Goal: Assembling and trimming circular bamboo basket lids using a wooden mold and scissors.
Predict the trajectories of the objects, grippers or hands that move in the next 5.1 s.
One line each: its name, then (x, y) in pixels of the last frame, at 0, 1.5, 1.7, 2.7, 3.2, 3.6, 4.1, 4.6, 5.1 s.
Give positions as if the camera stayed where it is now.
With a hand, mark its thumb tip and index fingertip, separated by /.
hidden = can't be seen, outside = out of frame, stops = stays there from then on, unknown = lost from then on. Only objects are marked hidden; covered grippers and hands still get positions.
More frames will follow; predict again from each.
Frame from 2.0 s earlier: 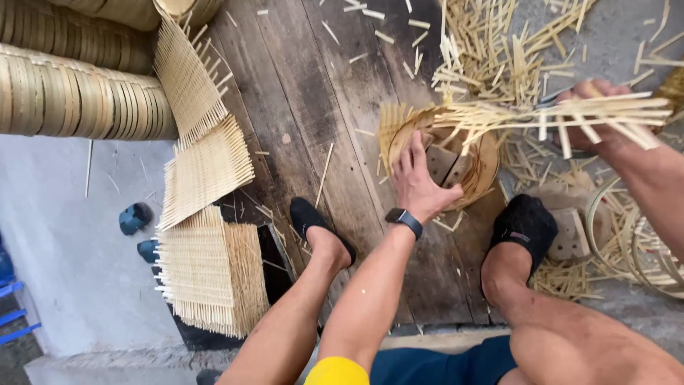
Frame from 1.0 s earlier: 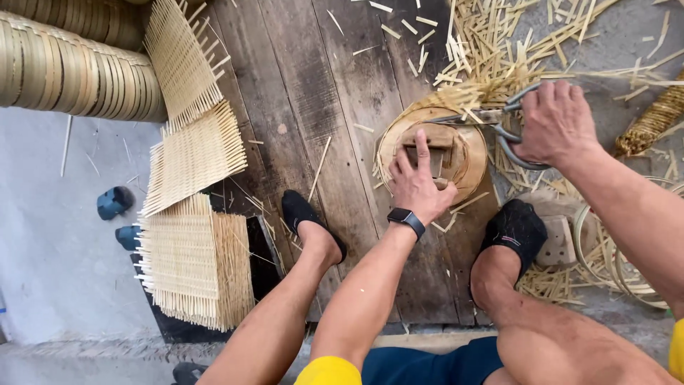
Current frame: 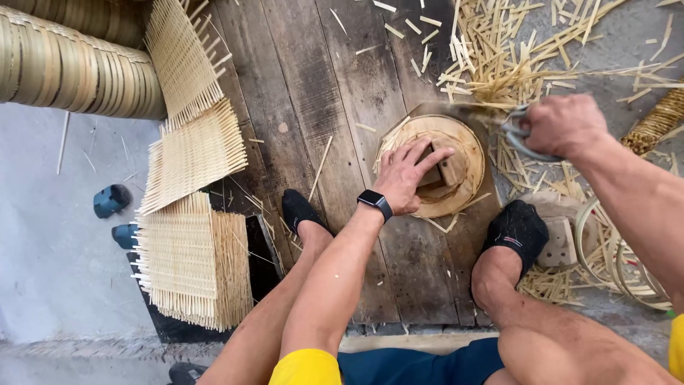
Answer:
large metal scissors: (502, 121) (587, 96) stops
round wooden mold with handle: (436, 165) (441, 166) (452, 166) (460, 167) (467, 168) (458, 173) (471, 138) hidden hidden
round woven bamboo lid: (383, 158) (437, 124) (451, 155) (457, 155) (464, 155) (456, 162) (456, 135) (447, 167) (442, 174)
left hand: (409, 197)/(451, 148) (399, 168)/(394, 153) (425, 172)/(424, 146) (441, 167)/(444, 140) (427, 176)/(429, 147) (447, 169)/(444, 138) (463, 160)/(442, 115) (415, 122)/(409, 113) (425, 161)/(414, 135)
right hand: (523, 127)/(547, 126) (486, 168)/(500, 155) (458, 173)/(479, 104) (468, 173)/(464, 130) (487, 168)/(489, 145) (459, 169)/(462, 139) (465, 186)/(521, 114) (470, 135)/(481, 114) (438, 173)/(460, 110)

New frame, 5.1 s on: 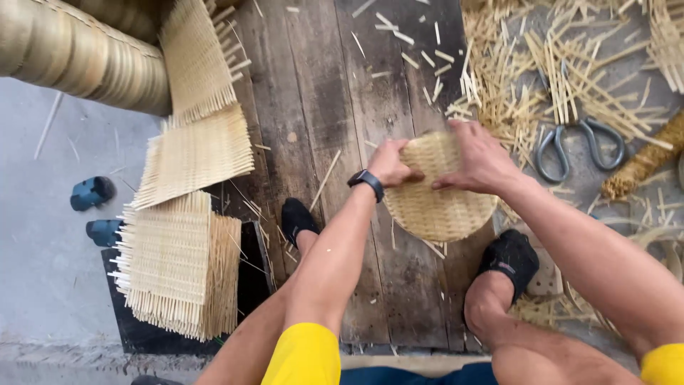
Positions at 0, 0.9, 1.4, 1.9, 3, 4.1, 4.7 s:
round wooden mold with handle: hidden hidden hidden (429, 135) (443, 188) (525, 160) (531, 156)
round woven bamboo lid: (439, 187) (450, 196) (448, 184) (416, 150) (399, 198) (395, 184) (390, 177)
left hand: (424, 173)/(415, 148) (419, 146)/(423, 133) (428, 137)/(430, 129) (364, 128)/(377, 120) (354, 166)/(362, 169) (389, 222)/(386, 225) (354, 191)/(350, 194)
right hand: (436, 186)/(461, 129) (443, 173)/(455, 134) (437, 173)/(459, 139) (432, 178)/(449, 150) (468, 182)/(465, 173) (553, 166)/(533, 148) (556, 166)/(540, 153)

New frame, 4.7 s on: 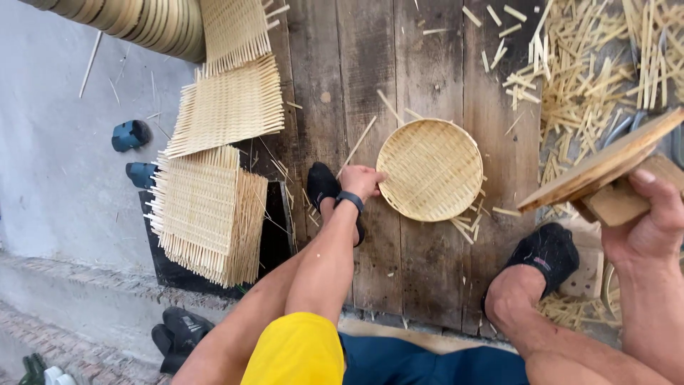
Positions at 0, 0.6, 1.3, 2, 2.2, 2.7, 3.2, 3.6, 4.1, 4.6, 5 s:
round wooden mold with handle: (609, 166) (575, 164) (508, 166) (498, 184) (490, 177) (479, 237) hidden hidden hidden hidden hidden
round woven bamboo lid: (430, 170) outside outside outside outside outside outside outside outside outside hidden
square woven bamboo mat: (235, 30) (235, 30) outside outside outside (561, 347) (499, 162) (511, 161) (502, 164) stops
thin bamboo hoop: hidden hidden hidden hidden hidden hidden hidden outside outside outside (542, 303)
left hand: (384, 178)/(379, 180) (340, 32)/(339, 38) (230, 2)/(228, 5) (110, 5)/(105, 11) outside (245, 68)/(264, 48) (420, 175)/(414, 166) (424, 182)/(419, 168) (377, 156)/(350, 143) (516, 151)/(565, 149) (411, 138)/(443, 158)
right hand: (642, 182)/(621, 163) (612, 170)/(591, 148) (551, 177)/(552, 162) (542, 190)/(549, 180) (555, 170)/(589, 152) (614, 212)/outside (549, 183)/(554, 164) (611, 178)/(623, 166) outside outside outside/(681, 147)

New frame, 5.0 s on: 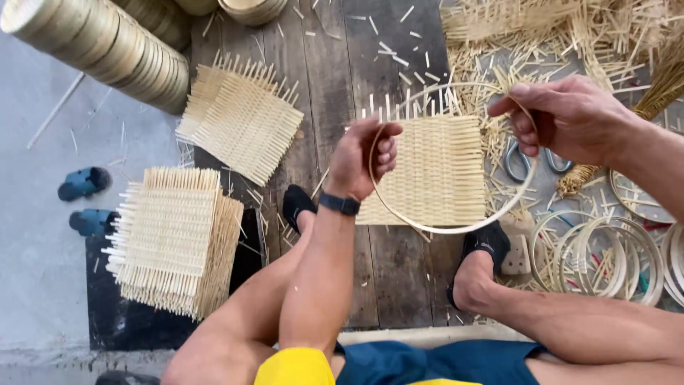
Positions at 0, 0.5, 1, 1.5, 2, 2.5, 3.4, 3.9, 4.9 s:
thin bamboo hoop: (453, 157) (431, 157) (428, 146) (434, 160) hidden hidden hidden hidden hidden
thin bamboo hoop: hidden hidden hidden hidden hidden outside (472, 67) (468, 205) (453, 140)
left hand: (369, 116)/(390, 127) (363, 113)/(361, 135) (352, 123)/(356, 141) (382, 133)/(392, 156) (380, 136)/(378, 130) (378, 152)/(378, 148) (382, 110)/(407, 100) (386, 101)/(408, 156) (368, 106)/(376, 129)
right hand: (523, 78)/(502, 109) (485, 95)/(517, 119) (494, 94)/(516, 121) (458, 111)/(443, 129) outside (640, 187)/(650, 183) (559, 72)/(559, 85) (421, 160)/(420, 147) (523, 76)/(528, 110)

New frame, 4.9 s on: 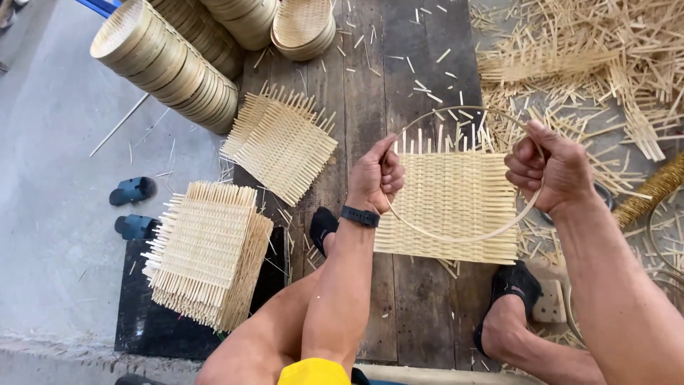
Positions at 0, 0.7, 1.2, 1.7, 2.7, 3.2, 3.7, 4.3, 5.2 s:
square woven bamboo mat: (447, 205) (447, 205) (447, 205) (447, 205) (447, 205) (447, 205) (437, 199) (445, 191) (449, 190)
thin bamboo hoop: (463, 174) (443, 157) (434, 200) (437, 204) (433, 211) (442, 203) (440, 204) (450, 206) (453, 199)
left hand: (386, 137)/(391, 159) (378, 148)/(389, 159) (388, 200)/(386, 191) (390, 199)/(388, 193) (388, 206)/(385, 200) (416, 172)/(410, 164) (423, 163)/(425, 161) (430, 166)/(431, 167) (436, 165)/(439, 169)
right hand: (531, 121)/(536, 152) (507, 141)/(492, 149) (478, 197)/(483, 190) (481, 196)/(488, 192) (473, 198)/(481, 194) (437, 256)/(434, 254) (434, 243)/(442, 233) (418, 244)/(424, 209) (426, 237)/(428, 212)

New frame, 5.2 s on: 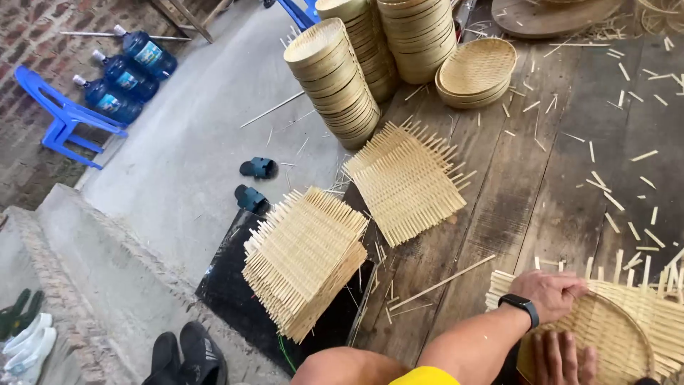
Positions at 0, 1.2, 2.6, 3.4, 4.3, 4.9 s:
round wooden mold with handle: hidden hidden hidden hidden (593, 318) (577, 317)
square woven bamboo mat: (588, 332) (578, 347) (574, 344) (567, 311) (619, 306) (602, 324)
thin bamboo hoop: (586, 342) (574, 347) (569, 344) (559, 308) hidden hidden
left hand: (580, 290)/(580, 295) (578, 280)/(567, 288) (524, 293)/(514, 301) (544, 273)/(521, 245) (596, 355)/(598, 283) (559, 340)/(571, 288)
right hand: (521, 359)/(539, 334) (595, 295)/(595, 300) (528, 285)/(549, 290) outside outside outside

